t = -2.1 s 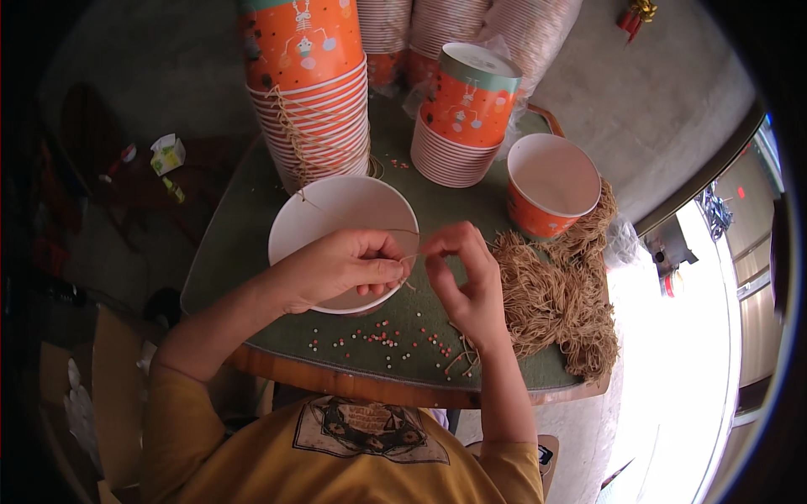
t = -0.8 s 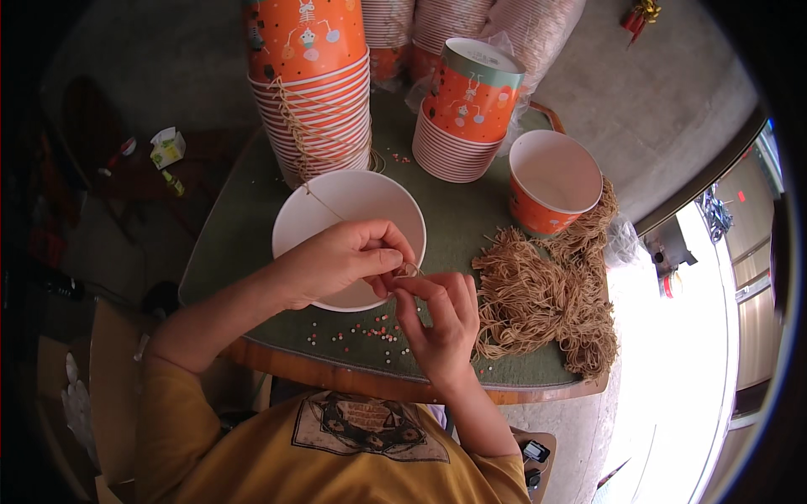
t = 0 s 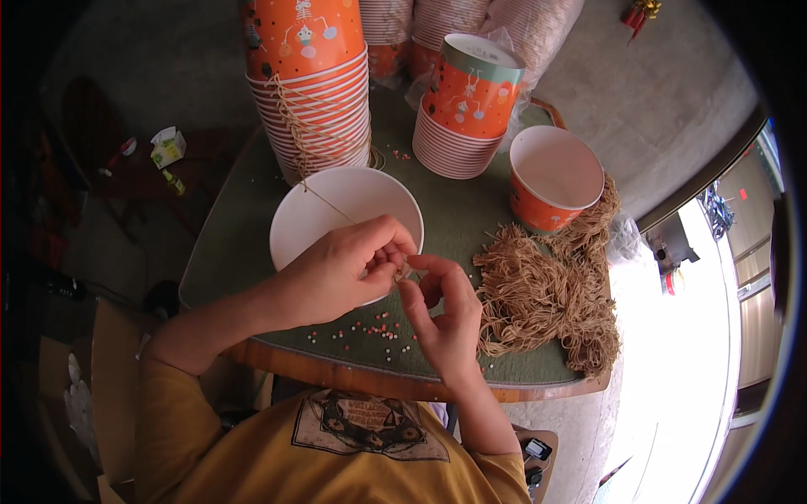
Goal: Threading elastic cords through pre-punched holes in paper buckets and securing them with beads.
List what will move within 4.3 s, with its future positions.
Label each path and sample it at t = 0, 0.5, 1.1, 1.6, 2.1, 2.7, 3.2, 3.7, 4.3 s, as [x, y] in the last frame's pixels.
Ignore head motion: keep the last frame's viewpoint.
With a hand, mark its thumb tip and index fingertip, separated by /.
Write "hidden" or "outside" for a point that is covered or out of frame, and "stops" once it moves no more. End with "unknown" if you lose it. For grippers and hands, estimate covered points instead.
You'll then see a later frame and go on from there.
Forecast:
left hand: [393, 271]/[403, 255] [389, 269]/[405, 251] [394, 281]/[396, 264] [389, 291]/[389, 280] [396, 293]/[401, 281] [394, 292]/[391, 284] [395, 294]/[398, 284] [393, 296]/[392, 284] [389, 291]/[387, 279]
right hand: [402, 286]/[416, 262] [399, 283]/[411, 274] [406, 281]/[412, 277] [405, 291]/[415, 286] [408, 290]/[417, 284] [403, 295]/[415, 286] stops

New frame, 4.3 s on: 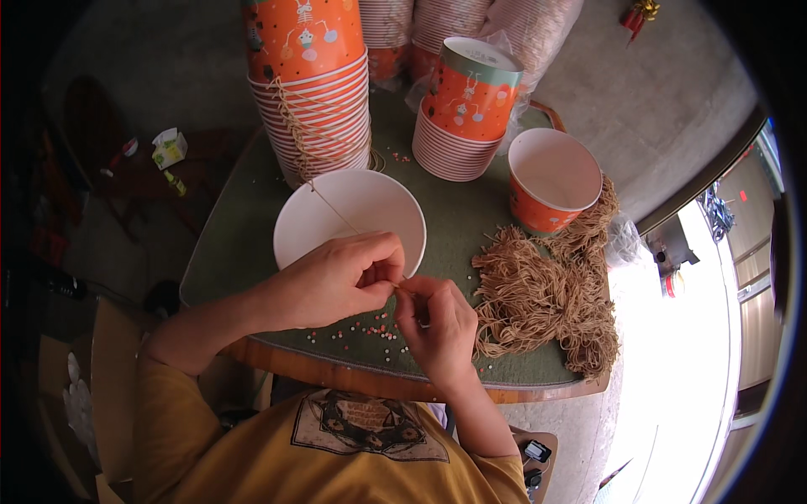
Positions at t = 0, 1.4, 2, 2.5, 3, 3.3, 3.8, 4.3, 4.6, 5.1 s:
left hand: [388, 290]/[386, 278] [376, 285]/[380, 277] [374, 279]/[392, 276] [392, 268]/[397, 270] [395, 290]/[402, 275] [393, 288]/[399, 269] [389, 288]/[388, 280] [383, 283]/[391, 277] [389, 287]/[392, 271] [386, 288]/[388, 278]

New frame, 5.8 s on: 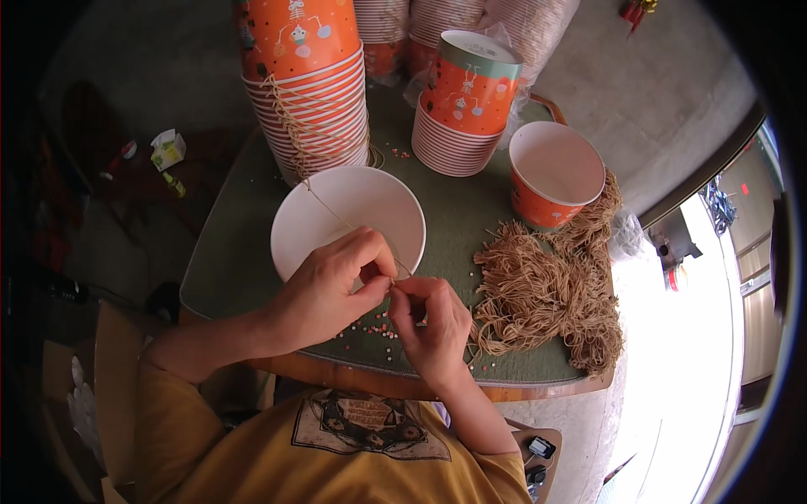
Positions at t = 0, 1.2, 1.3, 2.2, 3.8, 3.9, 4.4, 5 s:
orange paper bucket with green band: [348, 229] [348, 229] [348, 229] [348, 229] [348, 229] [348, 229] [361, 231] [372, 239]
tan elastic cord: [377, 246] [386, 251] [386, 251] [386, 246] [369, 260] [367, 262] [396, 270] [394, 266]
left hand: [383, 281]/[381, 271] [389, 285]/[393, 247] [389, 288]/[396, 249] [387, 290]/[398, 259] [378, 286]/[385, 279] [374, 288]/[383, 280] [359, 318]/[369, 310] [365, 305]/[372, 304]
right hand: [396, 292]/[404, 289] [407, 295]/[412, 285] [402, 297]/[413, 288] [409, 291]/[423, 280] [390, 312]/[391, 308] [390, 312]/[392, 311] [383, 335]/[380, 322] [380, 336]/[378, 331]

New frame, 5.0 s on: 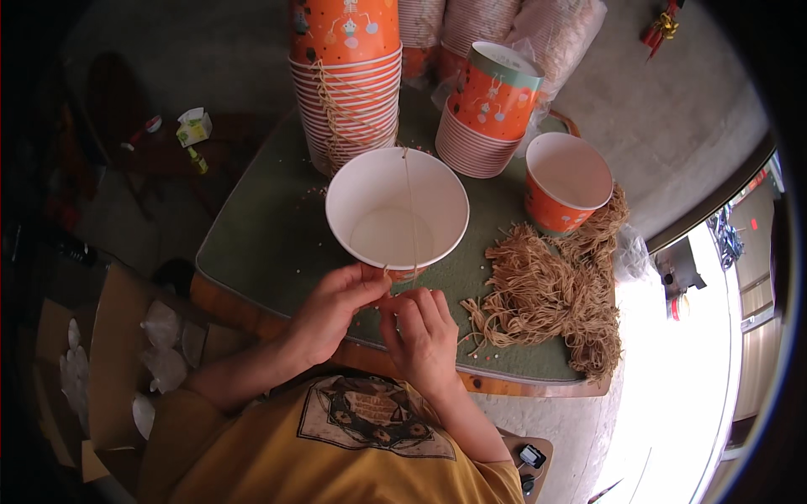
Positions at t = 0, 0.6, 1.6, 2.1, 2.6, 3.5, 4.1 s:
orange paper bucket with green band: [397, 215] [414, 216] [384, 219] [381, 132] outside outside outside
tan elastic cord: [414, 246] [420, 250] [441, 193] hidden hidden outside [324, 35]
left hand: [383, 279]/[389, 280] [376, 266]/[384, 270] [329, 226]/[334, 174] [290, 143]/[323, 75] unknown
right hand: [392, 313]/[392, 305] [388, 316]/[387, 310] [461, 218]/[468, 212] [504, 25]/[484, 25] [458, 26]/outside outside outside

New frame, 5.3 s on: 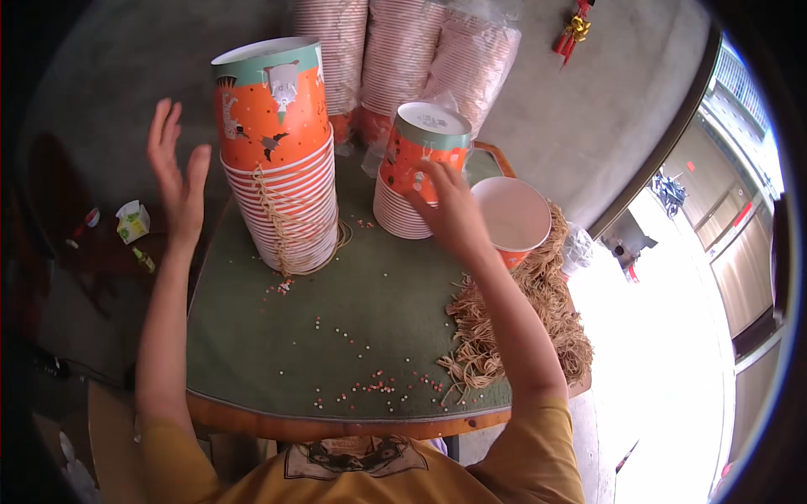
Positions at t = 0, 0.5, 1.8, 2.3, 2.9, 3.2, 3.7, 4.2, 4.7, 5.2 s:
orange paper bucket with green band: [509, 222] [445, 274] [365, 287] [365, 287] [355, 291] [360, 293] stops
tan elastic cord: hidden hidden [428, 369] [383, 381] [387, 355] [390, 354] [386, 344] [392, 362] [393, 347] [393, 339]
left hand: [206, 148]/[167, 107] [386, 286]/[416, 260] [398, 385]/[402, 391] [383, 383]/[372, 391] [363, 343]/[371, 329] [374, 347]/[382, 328] [377, 345]/[385, 324] [377, 363]/[387, 349] [370, 353]/[373, 336] [380, 349]/[391, 324]
right hand: [407, 194]/[421, 165] [479, 305]/[474, 292] [455, 369]/[454, 359] [383, 396]/[381, 377] [390, 352]/[402, 355] [394, 347]/[403, 354] [390, 347]/[398, 352] [395, 365]/[399, 369] [394, 351]/[396, 353] [396, 340]/[398, 342]

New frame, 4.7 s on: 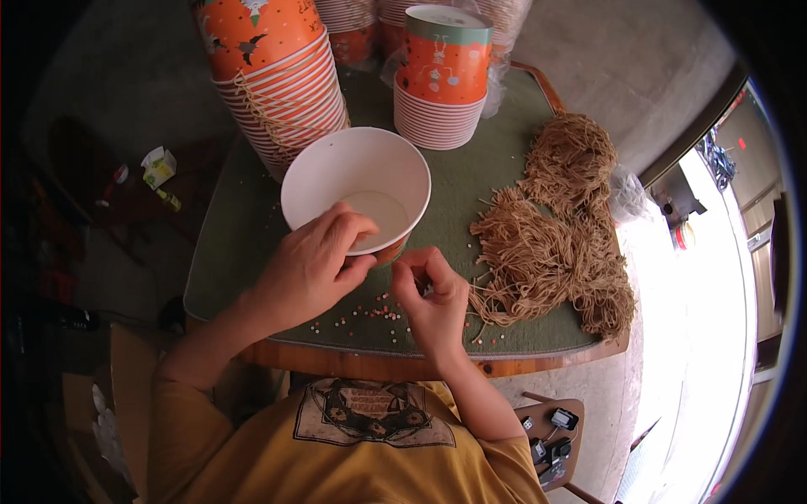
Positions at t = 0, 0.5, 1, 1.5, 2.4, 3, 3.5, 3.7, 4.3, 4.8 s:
tan elastic cord: [393, 262] [395, 253] [393, 244] [398, 230] [394, 229] [413, 213] [429, 206] [430, 214] [405, 245] [417, 235]
left hand: [365, 267]/[365, 245] [376, 262]/[387, 232] [383, 240]/[383, 238] [382, 217]/[378, 210] [395, 227]/[399, 227] [400, 228]/[407, 235] [409, 224]/[415, 228] [409, 226]/[415, 226] [400, 224]/[405, 222] [411, 231]/[414, 233]
right hand: [395, 267]/[397, 269] [398, 254]/[401, 257] [397, 250]/[402, 256] [404, 239]/[406, 232] [398, 281]/[401, 275] [429, 189]/[405, 193] [412, 244]/[426, 240] [407, 248]/[421, 247] [411, 258]/[412, 237] [444, 235]/[421, 245]

